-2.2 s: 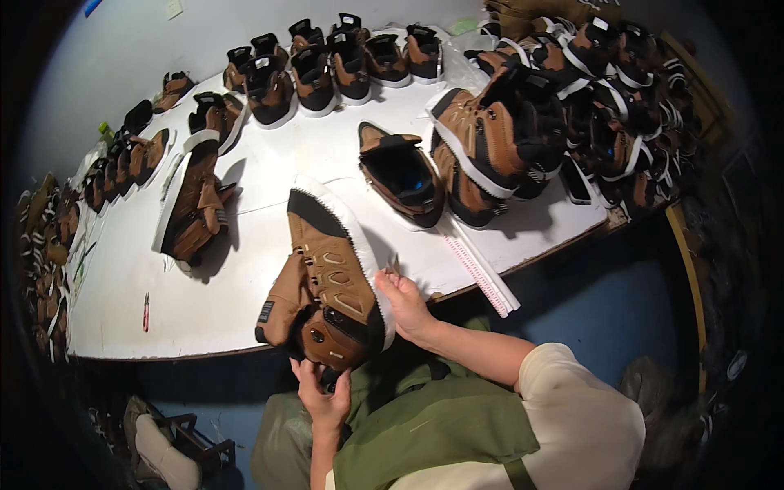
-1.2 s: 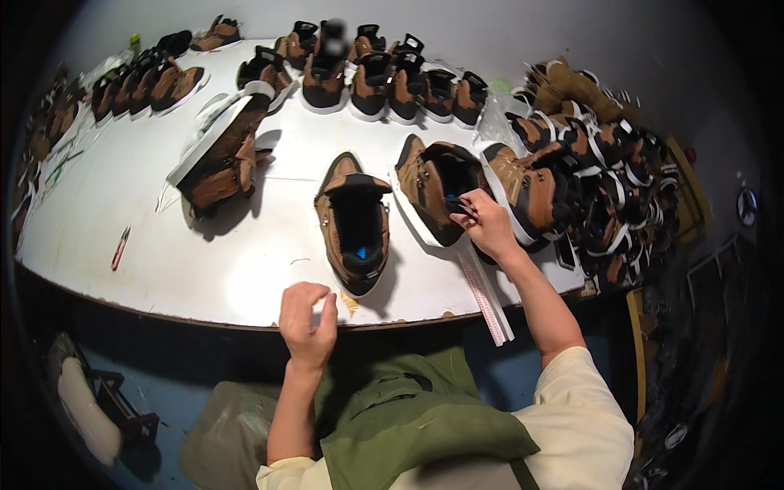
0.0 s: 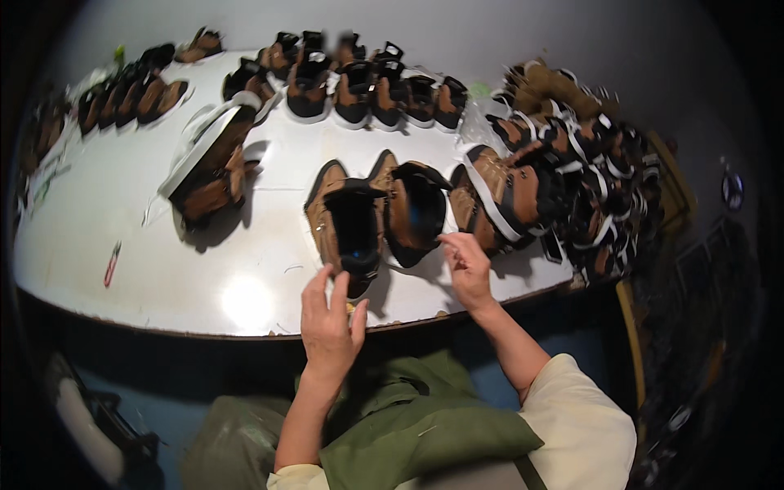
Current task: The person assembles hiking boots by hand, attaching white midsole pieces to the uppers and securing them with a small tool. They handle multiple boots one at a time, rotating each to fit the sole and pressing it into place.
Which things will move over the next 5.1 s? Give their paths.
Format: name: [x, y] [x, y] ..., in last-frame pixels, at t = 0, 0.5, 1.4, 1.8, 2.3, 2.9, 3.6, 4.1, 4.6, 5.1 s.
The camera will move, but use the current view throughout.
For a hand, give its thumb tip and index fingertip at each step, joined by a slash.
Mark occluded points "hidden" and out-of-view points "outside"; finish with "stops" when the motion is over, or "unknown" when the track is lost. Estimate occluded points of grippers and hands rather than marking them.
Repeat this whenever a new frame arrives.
brown hiking boot with white sole: [345, 227] [325, 222] [309, 222] [300, 208] [333, 187] [336, 187] [349, 180] stops
brown hiking boot with blue insole mark: [410, 208] [410, 208] [406, 203] [409, 198] [410, 187] [415, 188] [411, 194] stops
brown hiking boot with white sole wrap: [211, 159] [211, 159] [211, 159] [211, 159] [211, 159] [211, 159] [211, 159] [214, 158] [221, 204] [219, 252]
small metal thread snips: hidden [389, 326] [390, 252] [392, 241] [393, 223] [399, 239] [378, 281] [375, 279] [375, 275] hidden
left hand: [361, 304]/[345, 274] [306, 257]/[296, 236] [280, 265]/[270, 244] [283, 257]/[272, 243] [324, 222]/[316, 204] [321, 219]/[312, 201] [304, 201]/[292, 175] [197, 176]/[179, 165] [179, 234]/[175, 237] [182, 294]/[194, 277]
right hand: [446, 250]/[441, 237] [388, 317]/[389, 305] [400, 248]/[402, 225] [404, 237]/[409, 226] [402, 223]/[408, 205] [397, 232]/[415, 207] [379, 278]/[377, 267] [378, 278]/[374, 267] [375, 275]/[373, 266] [328, 282]/[321, 280]

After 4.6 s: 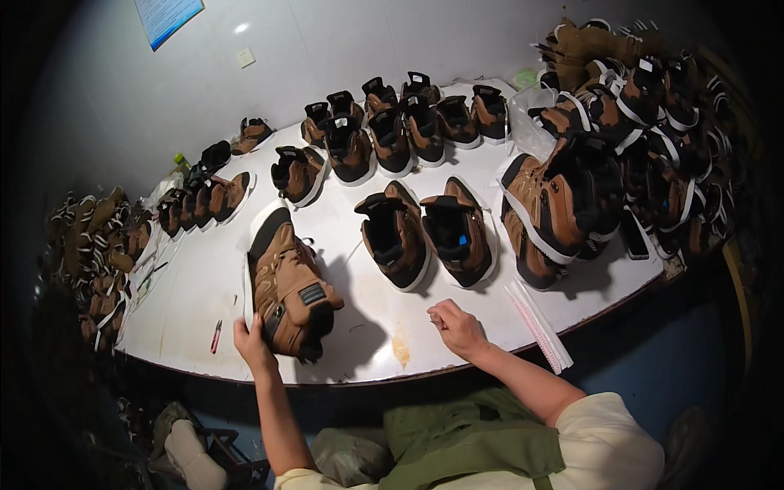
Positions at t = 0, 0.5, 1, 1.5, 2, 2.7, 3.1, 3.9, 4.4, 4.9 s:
brown hiking boot with white sole wrap: [288, 284] [294, 322] [318, 316] [322, 302] [345, 333] [349, 331] [350, 324] [344, 344] [351, 341] [356, 338]
brown hiking boot with black toe: hidden [277, 329] [277, 329] [277, 329] [268, 285] [267, 278] stops
small metal thread snips: [436, 320] hidden hidden hidden hidden [377, 354] [369, 357] [394, 365] [378, 411] [371, 405]
left hand: [259, 313]/[257, 315] [269, 356]/[278, 342] [295, 338]/[303, 330] [292, 323]/[312, 304] [272, 296]/[286, 283] [347, 356]/[342, 329] [359, 362]/[349, 327] [337, 398]/[342, 372] [369, 396]/[363, 376] [370, 383]/[331, 365]
right hand: [437, 319]/[432, 313] [385, 335]/[383, 333] [363, 347]/[363, 311] [358, 335]/[351, 308] [421, 353]/[406, 331] [380, 358]/[369, 335] [377, 355]/[360, 326] [386, 361]/[376, 345] [381, 398]/[363, 379] [380, 385]/[359, 371]

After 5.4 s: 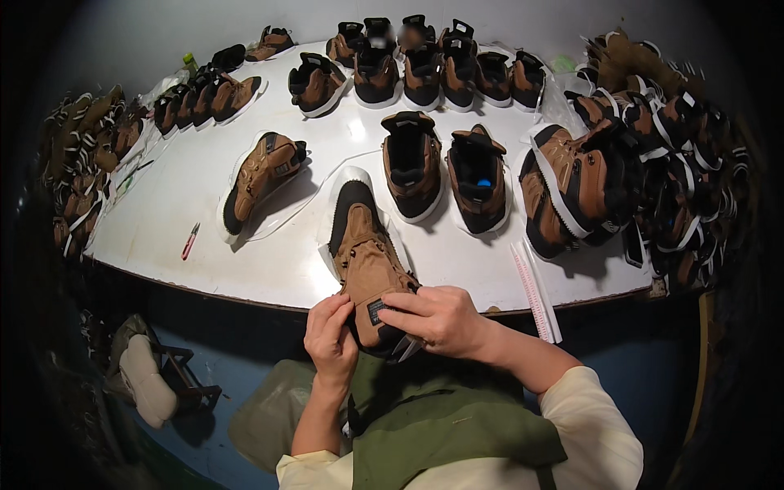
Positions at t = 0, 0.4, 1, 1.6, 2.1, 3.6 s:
brown hiking boot with white sole wrap: [370, 263] [371, 263] [360, 292] [393, 326] [390, 334] [396, 337]
small metal thread snips: [407, 348] [402, 353] [415, 305] [426, 265] [424, 270] [439, 274]
left hand: [341, 323]/[349, 303] [369, 339]/[365, 307] [345, 353]/[331, 331] [361, 376]/[349, 345] [338, 287]/[327, 255] [348, 257]/[347, 252]
right hand: [408, 323]/[388, 312] [399, 340]/[381, 326] [390, 268]/[393, 262] [400, 274]/[399, 272] [405, 284]/[407, 290] [416, 286]/[413, 292]

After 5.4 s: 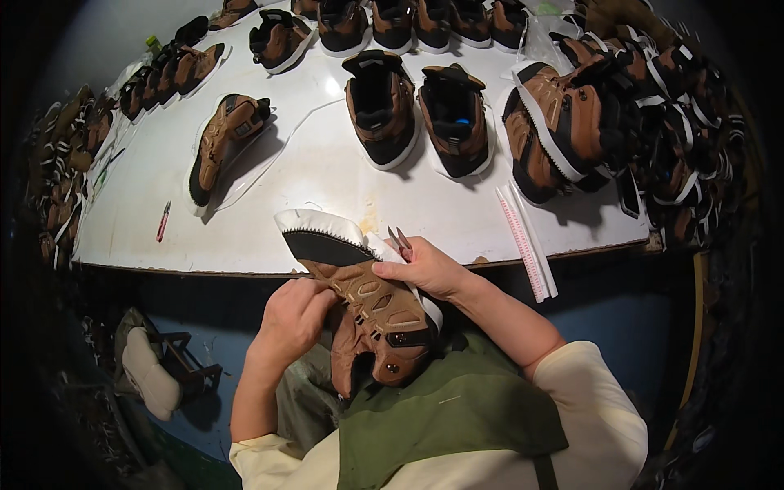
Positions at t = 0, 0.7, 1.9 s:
brown hiking boot with white sole wrap: [368, 300] [369, 298] [340, 254]
small metal thread snips: [401, 244] [418, 251] [403, 209]
left hand: [324, 306]/[330, 296] [348, 379]/[318, 323] [293, 306]/[281, 279]
right hand: [373, 266]/[369, 268] [387, 272]/[390, 267] [373, 228]/[369, 231]

